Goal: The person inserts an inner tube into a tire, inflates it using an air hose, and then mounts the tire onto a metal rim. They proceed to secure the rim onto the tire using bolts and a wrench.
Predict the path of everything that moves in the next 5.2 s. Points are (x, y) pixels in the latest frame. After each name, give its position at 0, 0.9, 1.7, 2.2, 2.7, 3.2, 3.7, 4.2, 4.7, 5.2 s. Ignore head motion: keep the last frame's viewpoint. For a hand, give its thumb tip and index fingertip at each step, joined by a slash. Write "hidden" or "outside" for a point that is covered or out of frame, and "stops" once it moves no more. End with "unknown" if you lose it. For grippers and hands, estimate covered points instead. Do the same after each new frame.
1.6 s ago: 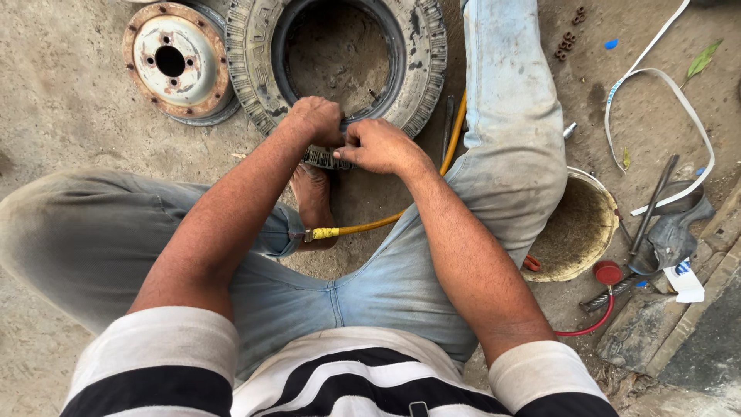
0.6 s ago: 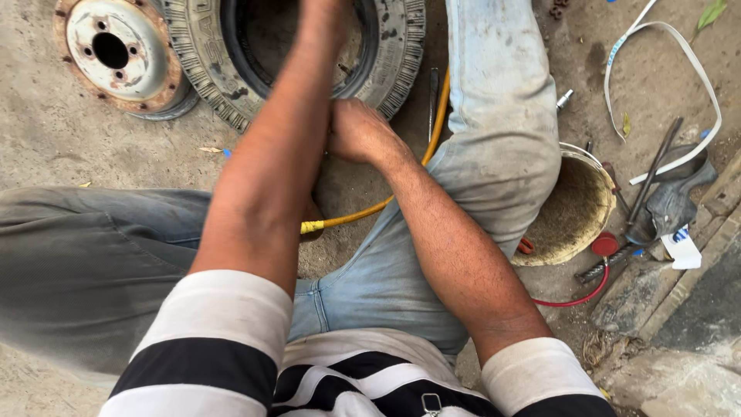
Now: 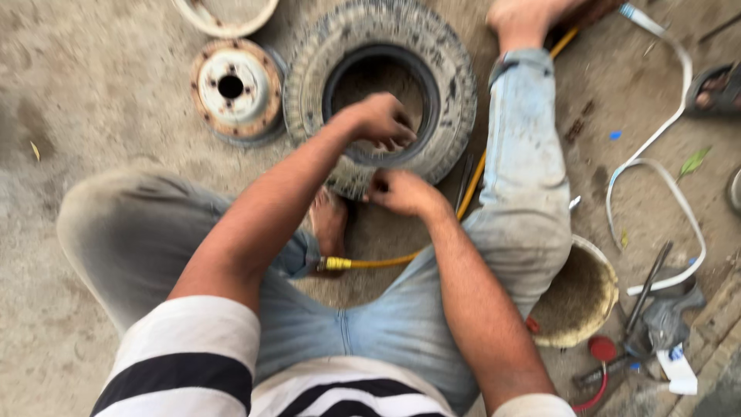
worn rubber tire: (380, 98) (384, 110) (384, 110) (358, 123) (366, 94) (361, 95) (363, 109) stops
cream ring-shaped rim half: (227, 9) outside (394, 167) (462, 122) (486, 117) (484, 116) (399, 162) (370, 137) (370, 110) (365, 108)
left hand: (410, 130)/(403, 124) outside (351, 120)/(344, 117) (316, 135)/(254, 94) (317, 81)/(307, 31) (403, 192)/(390, 142) (337, 168)/(323, 136) (311, 133)/(311, 124) (321, 118)/(320, 99) (318, 114)/(315, 97)
right hand: (370, 198)/(376, 190) (388, 209)/(387, 203) (435, 142)/(445, 124) (493, 116)/(506, 110) (507, 116)/(537, 111) (506, 111)/(532, 105) (442, 148)/(445, 127) (418, 137)/(426, 133) (427, 116)/(433, 112) (412, 118)/(430, 98)

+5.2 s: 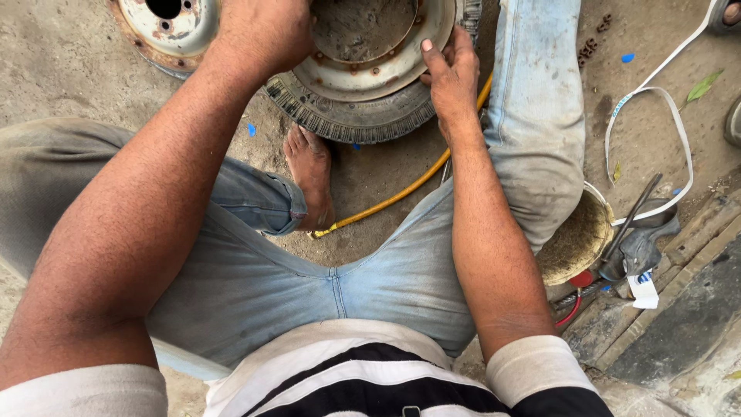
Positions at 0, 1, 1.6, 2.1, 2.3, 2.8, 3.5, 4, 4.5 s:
worn rubber tire: (365, 32) (354, 21) (346, 6) outside outside (294, 11) (586, 152) (484, 19) outside
cream ring-shaped rim half: (368, 25) (356, 17) (343, 7) outside outside (304, 12) (593, 148) (487, 16) outside
dirty yellow plastic bucket: (572, 235) (572, 235) (572, 235) (572, 235) (572, 235) (572, 235) (572, 235) (625, 227) (620, 218)
left hand: (305, 30)/(302, 4) (305, 27)/outside (303, 33)/outside (292, 21)/outside outside (303, 33)/(303, 14) outside (424, 103)/(438, 63) (441, 88)/(435, 55)
right hand: (424, 46)/(445, 23) (404, 58)/(436, 33) (404, 38)/(406, 36) (394, 30)/(397, 31) (391, 37)/(394, 40) (414, 51)/(418, 46) (532, 248)/(533, 245) (597, 244)/(625, 240) (507, 280)/(522, 280)

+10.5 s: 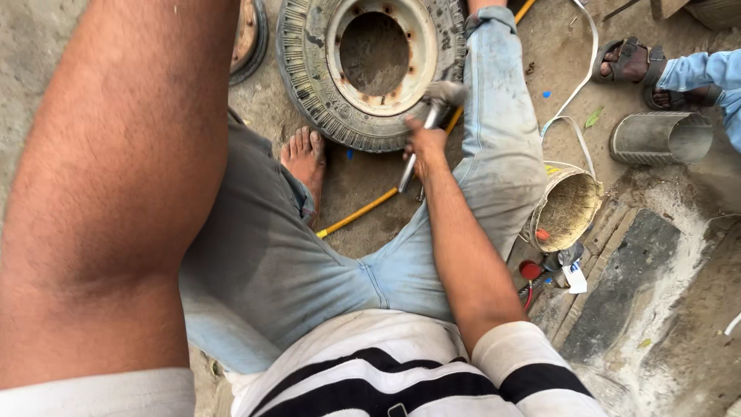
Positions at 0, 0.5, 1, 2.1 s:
worn rubber tire: (373, 56) (373, 56) (391, 89) (528, 89)
cream ring-shaped rim half: (379, 54) (379, 54) (399, 95) (498, 89)
rusty white rim half with hub: (245, 35) (245, 35) (245, 35) (234, 16)
metal-handled hammer: (428, 125) (378, 165) (401, 224) (401, 224)
right hand: (417, 113)/(421, 126) (393, 179)/(394, 166) (363, 173)/(381, 141) (561, 136)/(544, 112)

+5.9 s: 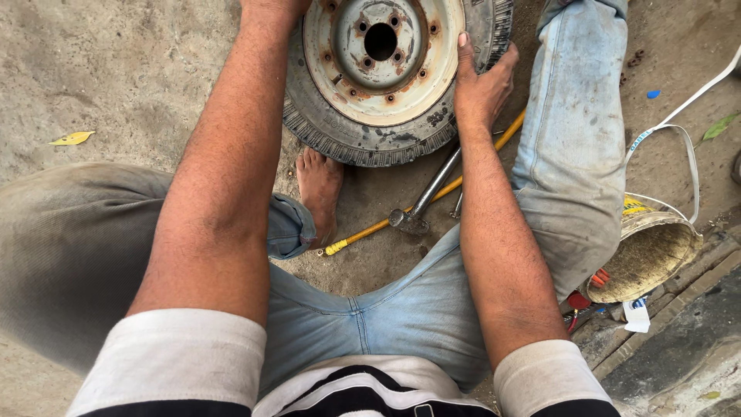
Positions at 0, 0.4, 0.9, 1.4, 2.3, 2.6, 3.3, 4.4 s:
worn rubber tire: (382, 56) (384, 55) (378, 48) (389, 32) outside outside outside outside
rusty white rim half with hub: (380, 44) (377, 46) (377, 41) (394, 33) outside outside outside (352, 0)
yellow air hose: (447, 189) (447, 189) (447, 189) (447, 189) (447, 189) (447, 189) (505, 148) hidden
right hand: (462, 41)/(515, 45) (456, 40)/(512, 42) (454, 36)/(517, 34) (462, 49)/(519, 61) (499, 79)/(533, 38) (589, 345)/(652, 273) (512, 153)/(520, 161) (567, 144)/(575, 143)

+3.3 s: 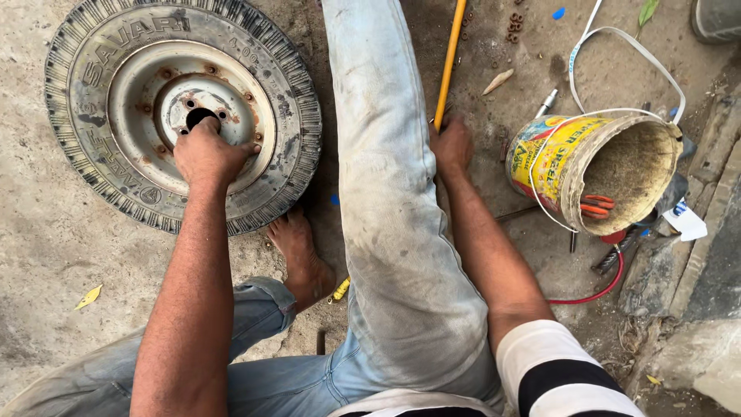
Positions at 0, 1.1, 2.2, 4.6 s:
bunch of rusty nuts and bolts: (514, 27) (514, 27) (507, 27) (524, 40)
right hand: (429, 123)/(443, 123) (483, 74)/(488, 69) (489, 34)/(490, 32) (557, 19)/(557, 18)

